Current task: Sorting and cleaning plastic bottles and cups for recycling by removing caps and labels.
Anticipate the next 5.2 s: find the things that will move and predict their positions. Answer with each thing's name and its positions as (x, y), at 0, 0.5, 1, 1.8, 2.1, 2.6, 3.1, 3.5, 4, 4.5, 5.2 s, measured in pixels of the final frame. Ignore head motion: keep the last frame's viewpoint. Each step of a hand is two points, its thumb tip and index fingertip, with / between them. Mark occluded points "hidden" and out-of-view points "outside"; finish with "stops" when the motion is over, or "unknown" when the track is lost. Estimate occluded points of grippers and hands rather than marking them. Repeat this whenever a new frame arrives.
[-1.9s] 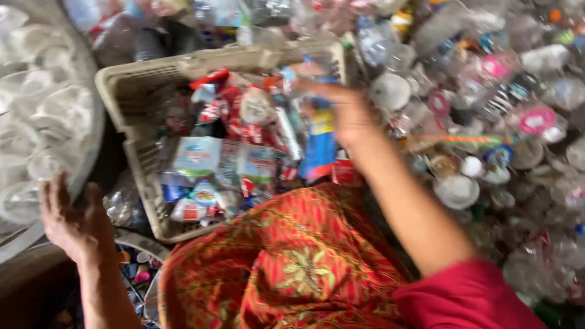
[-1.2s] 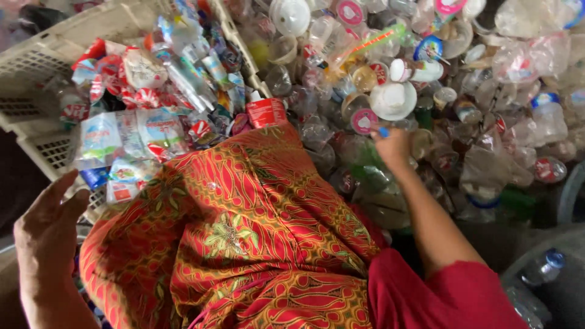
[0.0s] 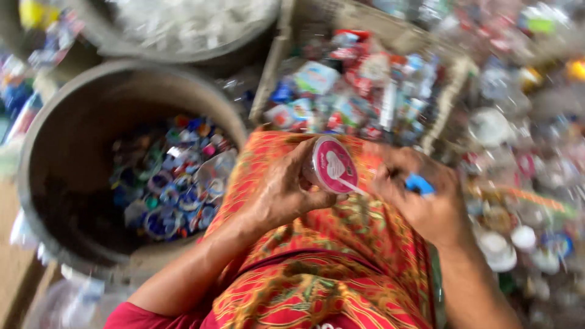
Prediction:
blue utility knife: (418, 185) (224, 114) (245, 171) (204, 175) (187, 177) (305, 234) (253, 185) (263, 180) (280, 184) (351, 130) (384, 113)
clear plastic cup with pink-printed top: (327, 164) (174, 199) (193, 198) (165, 201) (168, 201) (178, 195) (204, 177) (230, 196) (228, 188) (295, 111) (300, 112)
pink film lid with white heart: (335, 165) (180, 194) (194, 200) (170, 200) (171, 201) (179, 195) (203, 175) (232, 195) (232, 194) (326, 112) (348, 76)
thin white straw: (353, 187) (173, 117) hidden hidden hidden hidden hidden hidden hidden hidden hidden
left hand: (331, 198)/(333, 147) (204, 216)/(180, 179) (187, 201)/(186, 162) (162, 180)/(170, 172) (164, 180)/(170, 174) (168, 175)/(178, 170) (209, 183)/(205, 157) (254, 214)/(220, 169) (253, 211)/(224, 153) (306, 139)/(301, 134) (305, 139)/(302, 133)
right hand: (371, 187)/(376, 175) (192, 125)/(192, 104) (217, 192)/(225, 168) (228, 175)/(206, 156) (217, 182)/(189, 167) (234, 208)/(227, 201) (211, 179)/(222, 166) (229, 183)/(232, 174) (250, 193)/(249, 186) (339, 104)/(342, 107) (377, 75)/(374, 86)

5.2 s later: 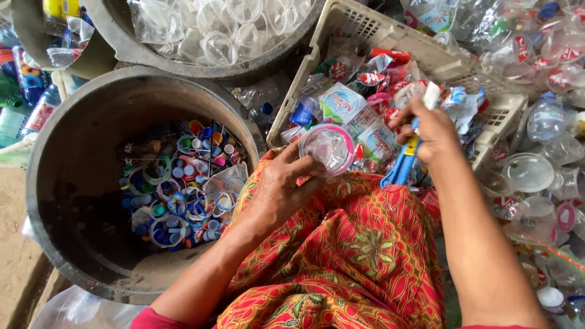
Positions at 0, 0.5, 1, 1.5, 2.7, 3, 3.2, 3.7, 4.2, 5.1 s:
blue utility knife: (411, 143) (390, 197) hidden hidden hidden hidden hidden (493, 214) (457, 240) (458, 205)
clear plastic cup with pink-printed top: (325, 151) (348, 148) (363, 149) (365, 156) (402, 146) (395, 147) (392, 148) (406, 169) (426, 185) (422, 181)
left hand: (328, 179)/(325, 173) (350, 168)/(344, 166) (361, 173)/(356, 169) (363, 175)/(362, 179) (396, 164)/(395, 165) (391, 163)/(389, 162) (384, 164)/(382, 161) (397, 176)/(392, 177) (425, 209)/(463, 169) (419, 193)/(421, 191)
right hand: (409, 102)/(404, 113) (383, 192)/(390, 158) (388, 198)/(396, 158) (386, 190)/(386, 149) (406, 189)/(404, 175) (388, 183)/(390, 174) (396, 182)/(392, 166) (469, 190)/(483, 164) (454, 196)/(446, 193) (443, 250)/(457, 204)

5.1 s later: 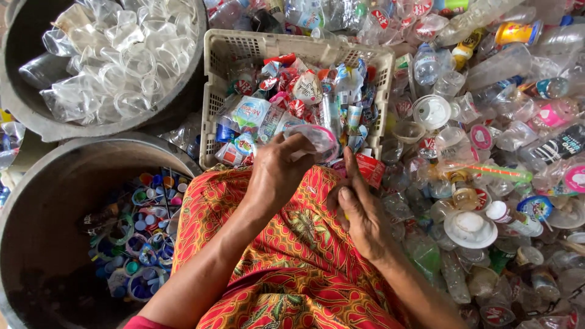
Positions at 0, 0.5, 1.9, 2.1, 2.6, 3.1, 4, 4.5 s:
blue utility knife: (346, 151) hidden hidden hidden hidden (311, 162) (314, 160) hidden
clear plastic cup with pink-printed top: (313, 143) (316, 149) (314, 153) (316, 158) (310, 172) (298, 138) (296, 132) (298, 140)
left hand: (314, 154)/(315, 152) (315, 163)/(321, 161) (305, 164)/(315, 167) (308, 171)/(316, 175) (305, 179)/(312, 178) (300, 160)/(305, 159) (292, 153)/(299, 152) (299, 160)/(303, 162)
right hand: (346, 192)/(348, 151) (348, 184)/(346, 146) (338, 172)/(329, 140) (337, 168)/(328, 139) (344, 173)/(330, 159) (316, 169)/(313, 139) (321, 166)/(319, 138) (321, 152)/(313, 128)

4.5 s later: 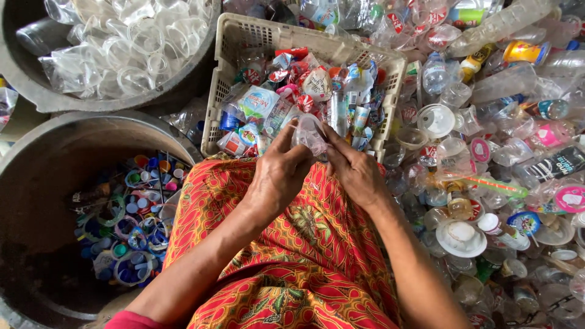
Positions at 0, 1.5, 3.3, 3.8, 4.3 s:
blue utility knife: hidden (214, 98) hidden hidden (336, 131)
clear plastic cup with pink-printed top: (309, 135) (175, 97) hidden hidden hidden
left hand: (308, 156)/(312, 158) (171, 124)/(155, 104) (238, 222)/(238, 223) (236, 246)/(235, 247) (242, 231)/(243, 231)
right hand: (332, 149)/(325, 125) (189, 93)/(191, 86) unknown

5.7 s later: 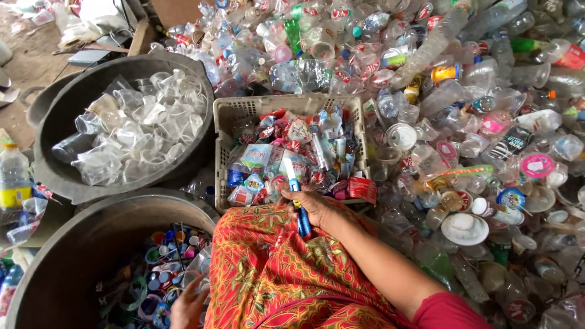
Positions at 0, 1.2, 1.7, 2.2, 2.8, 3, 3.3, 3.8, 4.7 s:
blue utility knife: (297, 199) (413, 236) (425, 224) outside (413, 219) (403, 213) (421, 213) (287, 180) (210, 235)
clear plastic cup with red-printed top: hidden hidden hidden hidden (407, 213) (398, 205) (403, 196) (262, 164) (171, 242)
red and white film lid: hidden hidden hidden hidden hidden hidden (402, 196) (264, 157) (172, 240)
left hand: (209, 290)/(202, 277) (228, 228)/(239, 223) (230, 222)/(240, 217) (235, 213)/(242, 207) (373, 207)/(376, 207) (367, 220)/(370, 218) (360, 219)/(363, 217) (263, 178)/(270, 180) (144, 244)/(154, 227)
right hand: (284, 194)/(279, 189) (410, 224)/(415, 216) (418, 217)/(412, 207) (532, 318)/(535, 311) (404, 220)/(410, 214) (392, 219)/(404, 211) (408, 196)/(409, 207) (270, 182)/(274, 186) (195, 243)/(204, 237)

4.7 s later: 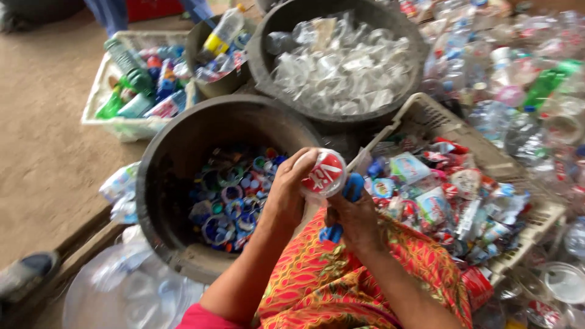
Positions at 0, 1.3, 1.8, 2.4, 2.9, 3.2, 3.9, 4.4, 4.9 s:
blue utility knife: (347, 194) hidden (347, 273) (373, 175) (376, 170) (419, 190) (436, 195) (439, 198) (451, 184)
clear plastic cup with red-printed top: (323, 173) (305, 171) (299, 162) (327, 172) (355, 180) (363, 168) (404, 163) (410, 166) (396, 147)
red and white film lid: (324, 172) (311, 171) (302, 163) (335, 171) (360, 182) (381, 178) (415, 174) (421, 185) hidden
left hand: (316, 159)/(325, 150) (313, 164)/(313, 158) (296, 150)/(301, 145) (343, 197)/(326, 150) (360, 203)/(358, 157) (377, 186)/(364, 147) (402, 180)/(407, 179) (406, 184)/(407, 179) (396, 168)/(393, 163)
right hand: (331, 189)/(340, 191) (339, 176)/(324, 163) (312, 210)/(301, 204) (351, 167)/(357, 154) (356, 170)/(358, 167) (390, 179)/(389, 178) (414, 180)/(416, 177) (416, 184)/(416, 181) (430, 177)/(442, 178)

